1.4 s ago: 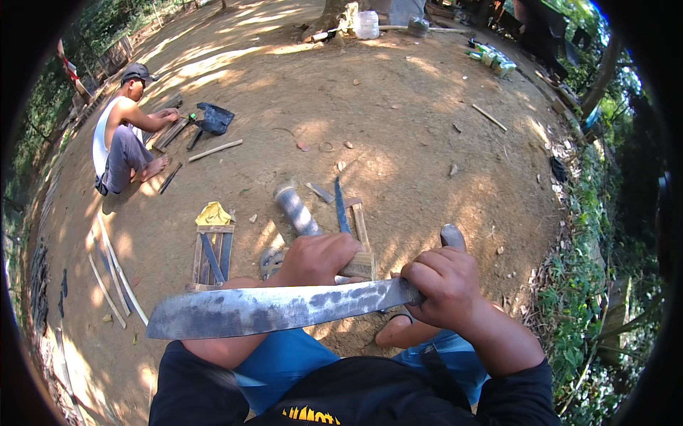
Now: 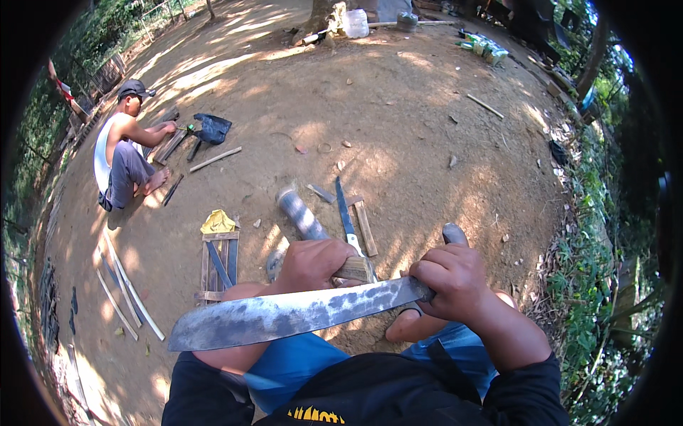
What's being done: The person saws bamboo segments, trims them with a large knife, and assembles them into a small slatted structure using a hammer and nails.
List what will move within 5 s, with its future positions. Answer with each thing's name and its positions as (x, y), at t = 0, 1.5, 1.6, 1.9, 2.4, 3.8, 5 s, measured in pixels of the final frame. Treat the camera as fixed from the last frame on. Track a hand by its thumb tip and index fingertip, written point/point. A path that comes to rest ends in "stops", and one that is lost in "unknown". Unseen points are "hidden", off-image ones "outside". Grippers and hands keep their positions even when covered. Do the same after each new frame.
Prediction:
large machete knife: (326, 307) (463, 175) (447, 175) (404, 178) (347, 285) (359, 287) (347, 296)
short trimmed bamboo strip: (355, 271) (338, 274) (339, 269) (348, 249) (345, 252) (351, 266) (350, 263)
left hand: (367, 285)/(349, 257) (354, 292)/(348, 276) (354, 287)/(351, 271) (353, 260)/(363, 243) (351, 267)/(356, 243) (347, 289)/(350, 262) (366, 276)/(350, 247)
right hand: (413, 286)/(421, 277) (462, 233)/(469, 238) (453, 235)/(461, 241) (420, 246)/(431, 245) (413, 275)/(417, 263) (404, 264)/(409, 258) (420, 275)/(423, 265)

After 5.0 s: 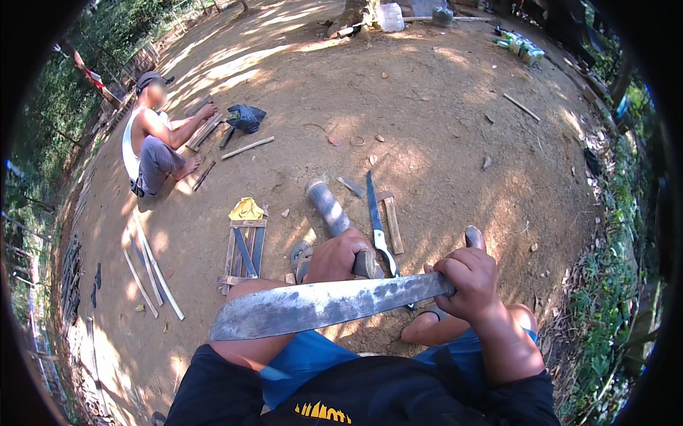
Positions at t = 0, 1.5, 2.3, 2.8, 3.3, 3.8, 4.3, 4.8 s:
large machete knife: (352, 298) (334, 300) (467, 220) (450, 232) (439, 231) (406, 230) stops
short trimmed bamboo strip: (365, 263) (356, 268) (271, 258) (209, 280) (233, 288) (252, 294) (267, 298) (266, 321)
thick dark bamboo tube: (335, 217) (335, 217) (335, 217) (335, 217) (335, 217) (329, 218) (410, 182) (406, 186)
left hand: (380, 277)/(366, 247) (365, 277)/(355, 256) (234, 231)/(279, 213) (179, 252)/(195, 258) (297, 298)/(295, 309) (299, 325)/(295, 324) (273, 296)/(265, 302) (256, 299)/(253, 309)
right hand: (437, 281)/(441, 271) (429, 286)/(429, 270) (478, 257)/(486, 252) (464, 262)/(471, 245) (449, 267)/(459, 248) (350, 263)/(368, 233) (418, 208)/(435, 187) (422, 216)/(434, 192)

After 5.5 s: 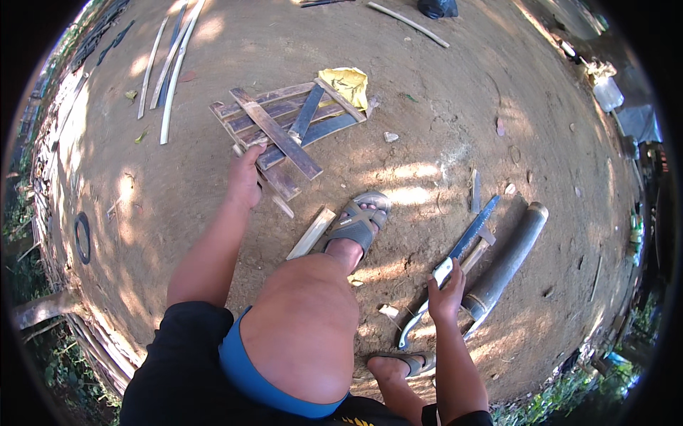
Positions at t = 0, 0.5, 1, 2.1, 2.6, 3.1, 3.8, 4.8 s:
short trimmed bamboo strip: (265, 183) (263, 184) (307, 195) (383, 178) (366, 153) (368, 210) (383, 243) (394, 220)
slatted bamboo panel: (288, 130) (343, 126) (381, 174) (422, 171) (415, 158) (418, 164) stops
left hand: (262, 143)/(264, 140) (251, 112)/(272, 108) (330, 116)/(341, 129) (373, 159)/(384, 170) (344, 139)/(357, 142) (342, 194)/(345, 195) (370, 221)/(364, 225) (369, 210)/(365, 197)
right hand: (432, 279)/(456, 259) (433, 258)/(471, 233) (438, 251)/(445, 228) (430, 228)/(442, 217) (432, 212)/(432, 208) (420, 227)/(427, 218) (406, 263)/(410, 260) (420, 230)/(423, 230)

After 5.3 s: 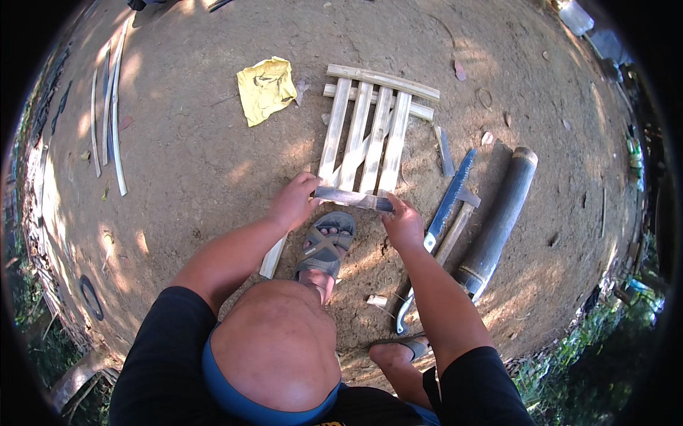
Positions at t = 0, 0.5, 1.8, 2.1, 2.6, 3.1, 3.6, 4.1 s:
short trimmed bamboo strip: (353, 199) (351, 201) (354, 200) (353, 200) (352, 199) (353, 201) (361, 208) (384, 198)
left hand: (319, 201)/(319, 181) (316, 205)/(316, 191) (322, 212)/(324, 188) (339, 246)/(341, 207) (335, 214)/(341, 193) (329, 211)/(332, 195) (347, 231)/(351, 225) (376, 231)/(382, 214)
right hand: (383, 215)/(390, 195) (385, 216)/(387, 199) (368, 240)/(366, 207) (366, 237)/(365, 208) (384, 277)/(396, 250) (425, 280)/(442, 272) (450, 317)/(465, 314) (456, 317)/(462, 317)

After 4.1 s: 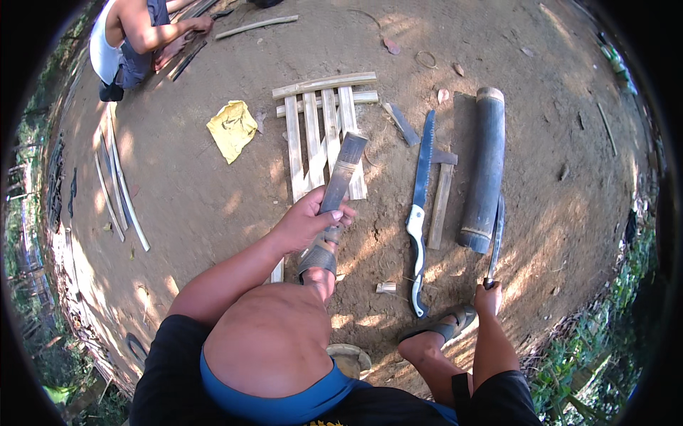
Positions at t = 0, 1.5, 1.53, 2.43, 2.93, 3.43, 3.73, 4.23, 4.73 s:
large machete knife: (496, 243) (357, 190) (351, 188) (365, 169) (368, 171) (358, 162) (372, 165) (366, 167) (355, 163)
short trimmed bamboo strip: (339, 181) (358, 184) (359, 183) (363, 174) stops
left hand: (340, 213)/(345, 196) (345, 190)/(344, 205) (344, 190)/(344, 206) (353, 186)/(350, 188) (353, 187)/(349, 189) (352, 181)/(355, 192) (354, 181)/(356, 194) (353, 183)/(356, 194) (352, 176)/(358, 191)
right hand: (483, 286)/(490, 285) (373, 256)/(382, 251) (372, 253)/(381, 247) (387, 229)/(395, 222) (391, 230)/(397, 222) (383, 226)/(389, 219) (385, 222)/(393, 217) (391, 222)/(398, 215) (382, 223)/(389, 217)

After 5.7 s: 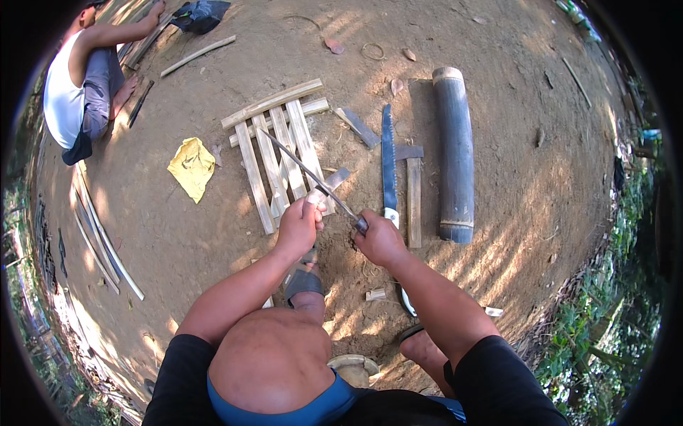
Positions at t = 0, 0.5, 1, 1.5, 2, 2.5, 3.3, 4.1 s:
large machete knife: (316, 181) (361, 190) (504, 224) (502, 235) (502, 235) (502, 235) (502, 235) hidden
short trimmed bamboo strip: (323, 190) (325, 190) (322, 192) (349, 263) (419, 245) (506, 352) (522, 327) (467, 295)
short bamboo slat with dark back: (268, 302) (268, 302) (268, 302) (268, 302) (268, 302) (273, 272) (235, 303) (140, 336)
left hand: (309, 197)/(321, 209) (313, 197)/(325, 207) (311, 202)/(315, 201) (319, 258)/(325, 256) (219, 224)/(250, 198) (285, 293)/(267, 283) (233, 299)/(252, 302) (144, 310)/(163, 302)
right hand: (357, 235)/(363, 224) (378, 227)/(384, 221) (485, 261)/(493, 256) (463, 239)/(486, 218) (429, 272)/(434, 254) (497, 358)/(504, 345) (508, 354)/(520, 328) (460, 335)/(458, 306)

